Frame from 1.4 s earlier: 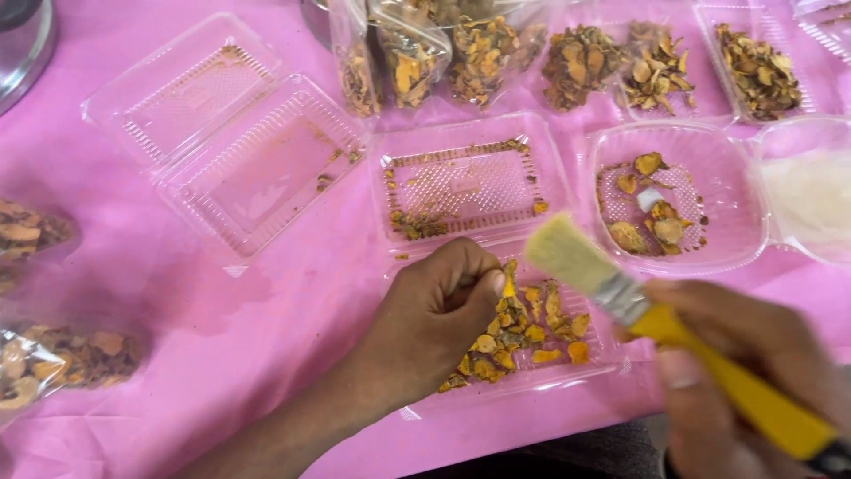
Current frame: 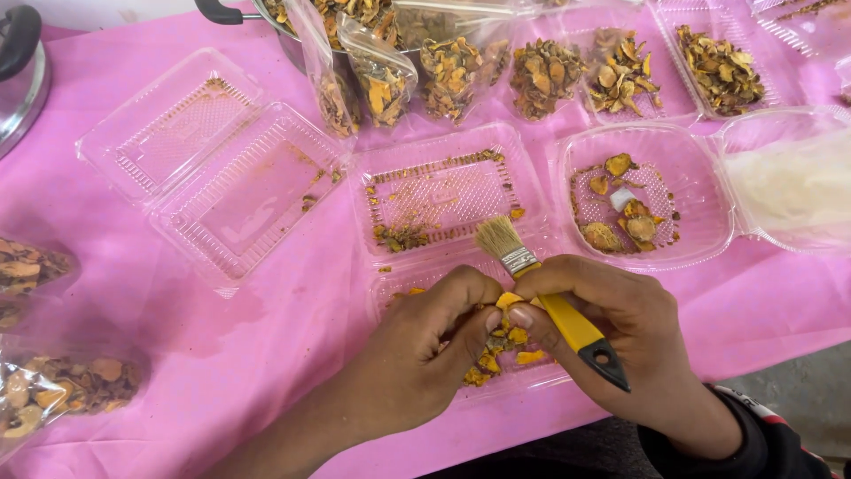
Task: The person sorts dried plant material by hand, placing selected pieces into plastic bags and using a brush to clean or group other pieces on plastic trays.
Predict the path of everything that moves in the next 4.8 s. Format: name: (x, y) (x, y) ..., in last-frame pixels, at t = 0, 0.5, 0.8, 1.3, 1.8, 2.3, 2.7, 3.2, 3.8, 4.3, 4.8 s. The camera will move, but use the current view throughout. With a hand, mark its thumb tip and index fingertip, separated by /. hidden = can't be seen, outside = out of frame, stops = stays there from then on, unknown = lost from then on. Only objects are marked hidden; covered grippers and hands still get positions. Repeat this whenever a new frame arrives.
yellow-handled paintbrush: (552, 303) (674, 368) (684, 362) (559, 305) (652, 235) (595, 262) (565, 270) (684, 341) (632, 373) (550, 302) (563, 295)
dried pale yellow root slice: hidden hidden hidden hidden hidden hidden (492, 299) (471, 285) (470, 277) (486, 294) (504, 309)
left hand: (494, 315)/(499, 325) (484, 308)/(481, 322) (485, 311)/(483, 329) (497, 321)/(489, 338) (459, 316)/(444, 319) (468, 305)/(472, 302) (485, 302)/(475, 328) (466, 287)/(447, 312) (468, 289)/(467, 309) (483, 309)/(475, 320) (495, 324)/(491, 338)
right hand: (518, 315)/(513, 304) (691, 374)/(656, 327) (709, 378)/(678, 318) (514, 325)/(508, 285) (641, 263)/(615, 273) (549, 300)/(529, 288) (503, 299)/(498, 291) (692, 349)/(608, 292) (668, 393)/(569, 343) (520, 335)/(504, 303) (517, 309)/(506, 298)

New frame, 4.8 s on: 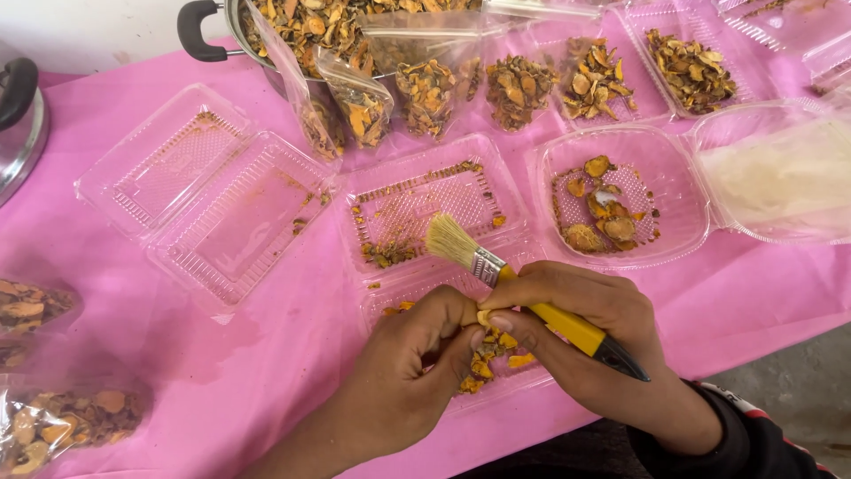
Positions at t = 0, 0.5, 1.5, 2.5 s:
yellow-handled paintbrush: (539, 302) (626, 395) (609, 294) (571, 291)
dried pale yellow root slice: (485, 318) (470, 296) (533, 282) hidden
left hand: (479, 333)/(476, 347) (466, 316)/(449, 338) (483, 328)/(495, 321) (456, 330)/(459, 337)
right hand: (496, 318)/(484, 308) (591, 388)/(561, 346) (544, 288)/(534, 291) (608, 350)/(553, 336)

